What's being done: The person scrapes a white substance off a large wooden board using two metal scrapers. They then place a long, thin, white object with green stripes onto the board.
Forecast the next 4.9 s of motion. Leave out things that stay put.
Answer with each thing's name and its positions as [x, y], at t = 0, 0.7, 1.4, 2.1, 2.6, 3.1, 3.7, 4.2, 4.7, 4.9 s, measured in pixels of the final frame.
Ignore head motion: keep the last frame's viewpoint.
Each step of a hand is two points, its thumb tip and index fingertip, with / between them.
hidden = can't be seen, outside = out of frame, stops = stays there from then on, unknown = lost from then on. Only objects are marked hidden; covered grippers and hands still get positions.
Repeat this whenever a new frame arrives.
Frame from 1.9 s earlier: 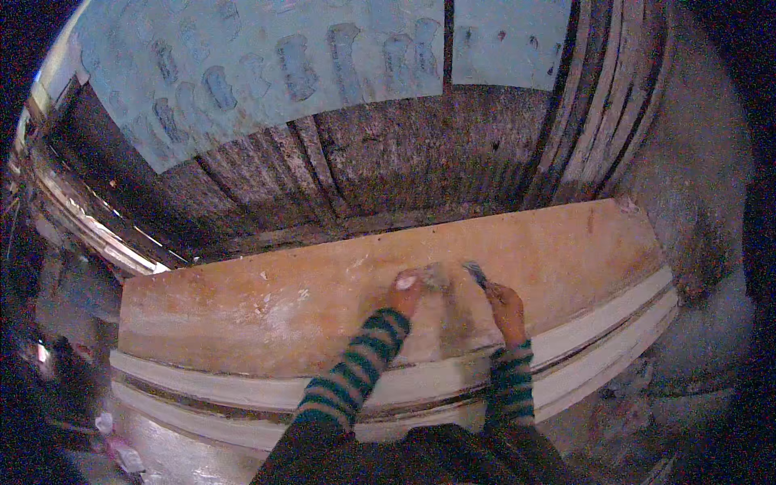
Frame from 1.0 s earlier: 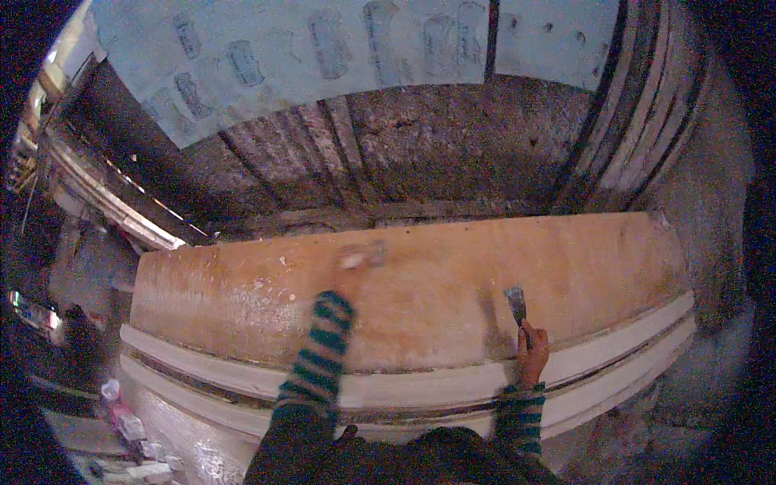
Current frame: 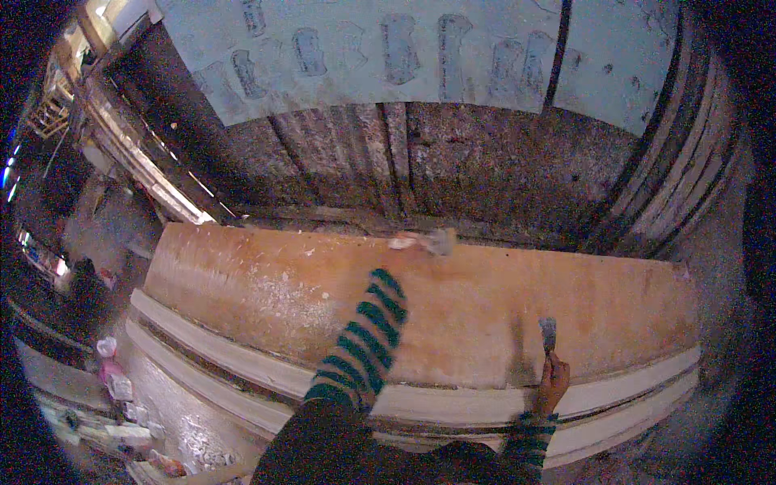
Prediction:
small brush with white handle: [426, 242] [315, 257] [261, 278] [354, 305] [402, 313] [263, 288] [405, 348] [226, 317] [234, 330] [213, 318]
metal scraper with dark handle: [548, 341] [550, 337] [537, 330] [547, 332] [512, 341] [431, 377] [417, 343] [428, 342] [379, 338] [379, 339]
left hand: [424, 265]/[420, 261] [319, 253]/[314, 248] [269, 276]/[265, 270] [349, 302]/[348, 299] [400, 320]/[404, 309] [261, 285]/[259, 276] [406, 346]/[404, 339] [224, 320]/[222, 316] [229, 329]/[229, 325] [208, 318]/[207, 314]
right hand: [548, 363]/[551, 356] [548, 359]/[551, 350] [536, 350]/[540, 340] [545, 353]/[548, 344] [512, 364]/[515, 354] [433, 401]/[437, 390] [425, 371]/[427, 359] [437, 366]/[437, 354] [395, 359]/[391, 346] [394, 360]/[391, 348]

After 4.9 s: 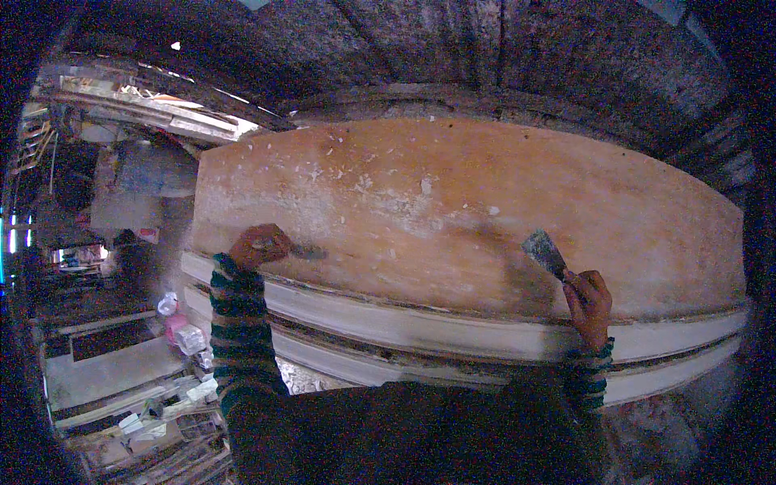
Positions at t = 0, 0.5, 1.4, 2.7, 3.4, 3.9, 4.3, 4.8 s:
small brush with white handle: [292, 249] [262, 240] [349, 234] [492, 257] [301, 236] [321, 246] stops
metal scraper with dark handle: [549, 258] [552, 262] [542, 272] [566, 289] [558, 291] [516, 282] [510, 279] [507, 284]
left hand: [285, 251]/[283, 246] [260, 243]/[258, 238] [338, 230]/[334, 226] [483, 254]/[479, 241] [292, 241]/[284, 240] [317, 254]/[309, 256] stops
right hand: [568, 287]/[567, 272] [570, 292]/[570, 277] [560, 303]/[561, 291] [574, 320]/[578, 309] [575, 303]/[578, 293] [534, 293]/[536, 283] [532, 291]/[535, 280] [528, 295]/[530, 284]

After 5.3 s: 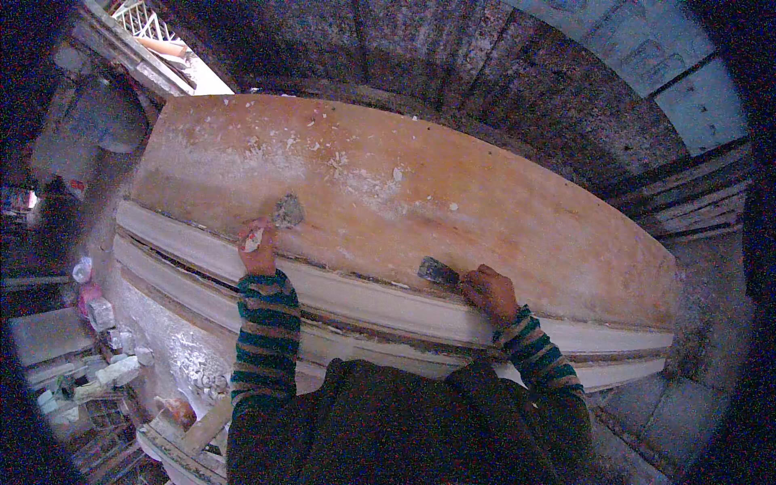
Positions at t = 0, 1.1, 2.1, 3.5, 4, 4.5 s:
small brush with white handle: [276, 219] [277, 219] [282, 218] [283, 193] [432, 233] [300, 170]
metal scraper with dark handle: [445, 275] [406, 260] [375, 257] [501, 264] [542, 272] [530, 269]
left hand: [272, 226]/[263, 223] [270, 225]/[262, 226] [275, 223]/[266, 223] [282, 189]/[276, 182] [432, 233]/[430, 219] [301, 170]/[294, 155]
right hand: [461, 288]/[463, 280] [423, 274]/[423, 263] [388, 270]/[389, 259] [510, 292]/[513, 286] [542, 298]/[544, 295] [530, 296]/[534, 291]

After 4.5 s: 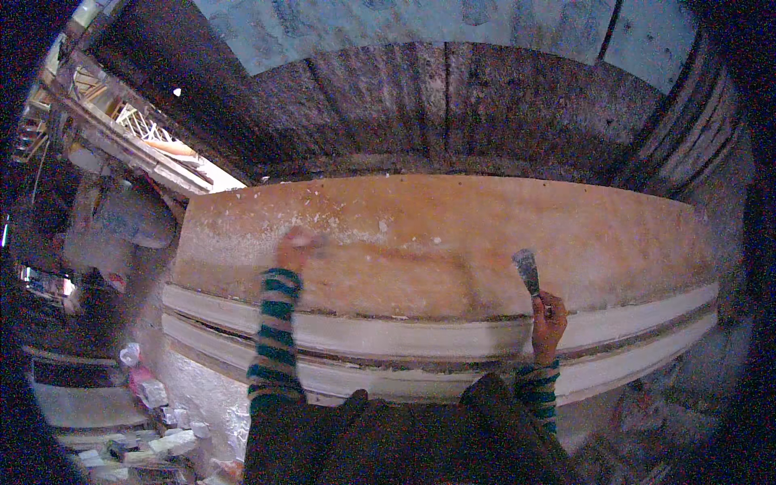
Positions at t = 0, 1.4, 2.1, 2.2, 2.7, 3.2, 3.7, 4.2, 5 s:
small brush with white handle: [309, 242] [274, 281] [283, 273] [299, 259] [465, 242] [288, 257] [334, 240] [295, 242] [287, 247]
metal scraper with dark handle: [529, 275] [455, 268] [444, 243] [452, 242] [528, 256] [498, 251] [499, 244] [398, 272] [393, 269]
left hand: [310, 243]/[302, 231] [278, 284]/[275, 283] [285, 273]/[282, 269] [305, 259]/[300, 254] [465, 240]/[464, 230] [299, 252]/[291, 248] [347, 236]/[344, 231] [297, 242]/[292, 241] [292, 245]/[287, 244]
right hand: [536, 300]/[539, 295] [462, 283]/[460, 272] [452, 260]/[452, 253] [467, 261]/[465, 251] [521, 281]/[522, 271] [498, 280]/[497, 268] [502, 273]/[502, 262] [401, 288]/[405, 280] [397, 287]/[399, 278]

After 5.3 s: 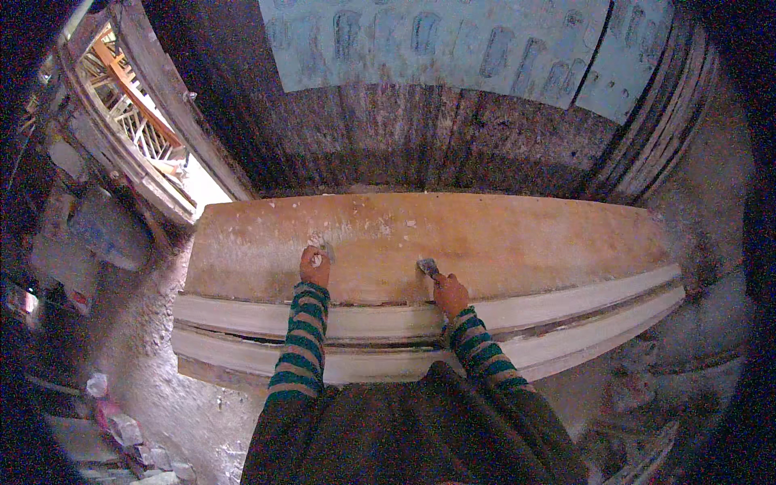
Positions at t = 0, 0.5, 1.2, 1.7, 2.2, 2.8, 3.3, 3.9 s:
small brush with white handle: [323, 255] [315, 255] [313, 268] [317, 266] stops
metal scraper with dark handle: [430, 270] [424, 258] [423, 263] [413, 250] [406, 249] [402, 251] [385, 236] [391, 247]
left hand: [320, 256]/[318, 255] [322, 259]/[320, 258] [316, 271]/[314, 271] stops
right hand: [432, 281]/[432, 275] [434, 271]/[433, 268] [432, 278]/[430, 271] [421, 262]/[418, 256] [412, 262]/[411, 256] [408, 265]/[407, 258] [394, 250]/[392, 245] [400, 260]/[398, 255]

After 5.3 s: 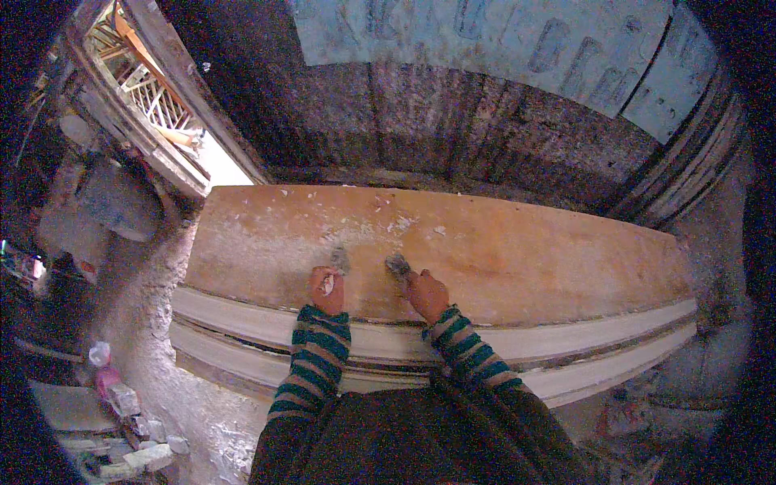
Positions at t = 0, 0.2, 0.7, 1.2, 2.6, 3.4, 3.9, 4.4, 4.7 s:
small brush with white handle: [336, 267] [338, 266] [340, 267] [337, 266] [463, 246] [472, 225] [299, 226] [506, 241] [446, 232]
metal scraper with dark handle: [401, 269] [407, 281] [438, 269] [442, 252] [525, 267] [521, 268] [517, 268] [530, 265] [530, 267]
left hand: [337, 275]/[334, 273] [338, 277]/[336, 274] [338, 274]/[335, 273] [337, 272]/[337, 274] [461, 244]/[461, 240] [463, 225]/[465, 222] [301, 215]/[300, 213] [500, 248]/[496, 238] [449, 233]/[445, 226]
right hand: [407, 287]/[407, 279] [411, 297]/[413, 289] [440, 284]/[439, 276] [447, 267]/[448, 263] [522, 284]/[521, 277] [520, 290]/[520, 282] [517, 291]/[518, 281] [525, 287]/[527, 278] [525, 291]/[526, 282]

